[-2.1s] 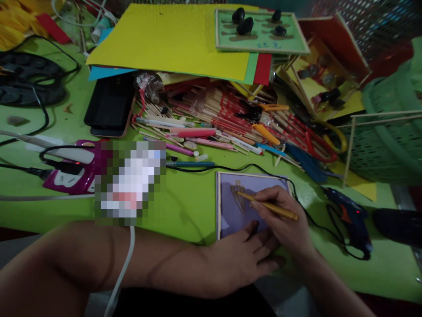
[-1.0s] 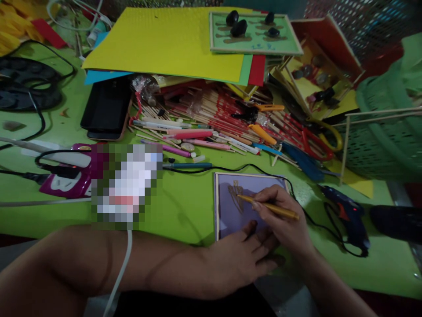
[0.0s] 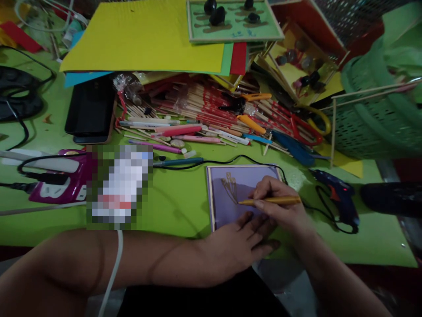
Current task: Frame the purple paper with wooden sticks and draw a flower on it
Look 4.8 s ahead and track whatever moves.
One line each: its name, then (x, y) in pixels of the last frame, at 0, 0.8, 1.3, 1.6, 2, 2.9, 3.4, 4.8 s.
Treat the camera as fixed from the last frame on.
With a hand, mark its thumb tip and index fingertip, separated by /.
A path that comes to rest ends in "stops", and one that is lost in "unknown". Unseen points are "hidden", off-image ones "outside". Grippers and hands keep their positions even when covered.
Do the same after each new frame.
yellow pen: (270, 201) (267, 202) (265, 201) (264, 201) (261, 201) (249, 201) (246, 203) (259, 205)
right hand: (253, 200)/(260, 201) (252, 201)/(257, 204) (249, 199)/(253, 201) (248, 198)/(253, 200) (246, 199)/(249, 199) (236, 203)/(238, 199) (232, 206)/(234, 202) (243, 205)/(248, 209)

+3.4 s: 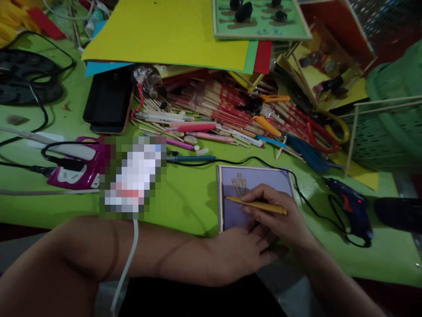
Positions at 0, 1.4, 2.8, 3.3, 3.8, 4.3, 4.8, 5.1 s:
yellow pen: (258, 205) (271, 208) (287, 205) (281, 206) (284, 198) (285, 212) (282, 213) (280, 212)
right hand: (243, 207)/(244, 203) (255, 207)/(259, 211) (267, 204)/(270, 204) (264, 207)/(268, 209) (266, 197)/(267, 193) (267, 207)/(272, 208) (263, 208)/(267, 211) (262, 207)/(265, 208)

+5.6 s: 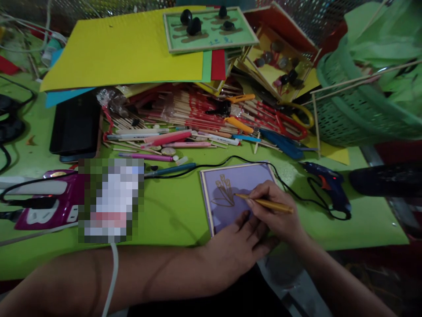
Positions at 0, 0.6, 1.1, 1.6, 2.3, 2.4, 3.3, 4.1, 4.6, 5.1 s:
yellow pen: (265, 203) (270, 199) (274, 197) (274, 198) (277, 198) (276, 198) (274, 203) (267, 209) stops
right hand: (249, 200)/(253, 200) (254, 193)/(259, 196) (259, 190)/(264, 194) (259, 191)/(264, 195) (261, 191)/(266, 195) (260, 191)/(265, 194) (258, 197)/(263, 202) (250, 207)/(255, 209) stops

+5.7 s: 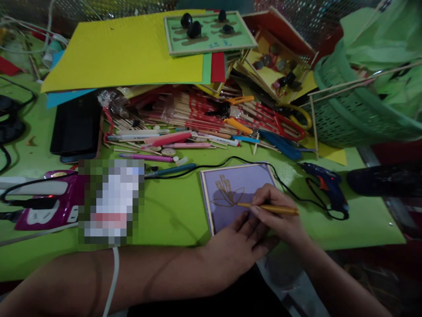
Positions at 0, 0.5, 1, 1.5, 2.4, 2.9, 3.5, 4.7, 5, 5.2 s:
yellow pen: (268, 208) (303, 186) (297, 179) stops
right hand: (252, 204)/(257, 206) (291, 181)/(296, 180) (324, 177)/(302, 176) (317, 180)/(303, 174) (311, 181)/(303, 176) stops

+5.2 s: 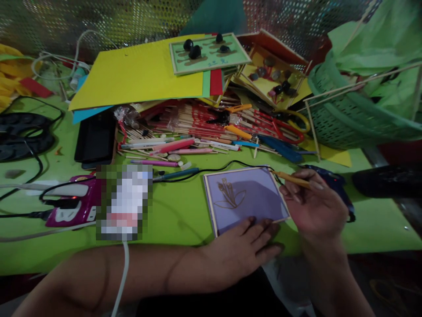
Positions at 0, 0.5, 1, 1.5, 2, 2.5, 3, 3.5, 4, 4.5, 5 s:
yellow pen: (297, 181) (304, 179) (309, 176) (314, 179) (312, 173) (301, 176) (290, 173) (279, 176) (276, 181) stops
left hand: (260, 254)/(280, 244) (260, 262)/(282, 245) (263, 267)/(285, 243) (251, 269)/(273, 241) (270, 268)/(289, 242) (274, 261)/(288, 232) (276, 262)/(289, 231) (277, 261)/(288, 230) (277, 262)/(287, 231) (280, 260)/(286, 223) (278, 258)/(283, 220)
right hand: (310, 181)/(301, 178) (317, 181)/(307, 175) (318, 179)/(313, 173) (325, 180)/(319, 175) (334, 176)/(317, 171) (315, 179)/(307, 172) (280, 171)/(280, 170) (268, 175)/(270, 174) (264, 179)/(268, 179) stops

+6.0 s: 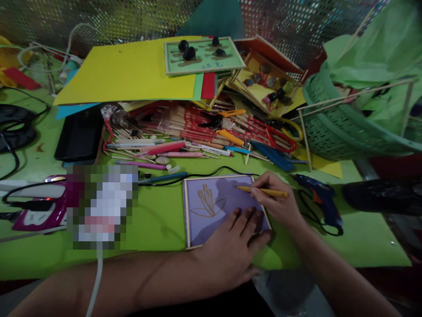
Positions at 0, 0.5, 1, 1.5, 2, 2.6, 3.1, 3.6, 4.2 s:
yellow pen: (262, 191) (263, 192) (264, 193) (264, 192) (266, 191) (266, 190) (266, 189) (269, 185) (267, 185)
right hand: (251, 189)/(256, 190) (252, 190)/(256, 191) (253, 190)/(257, 191) (253, 189)/(258, 191) (255, 188)/(259, 190) (255, 187)/(260, 189) (255, 185)/(260, 188) (258, 181)/(262, 183) (255, 182)/(260, 183)

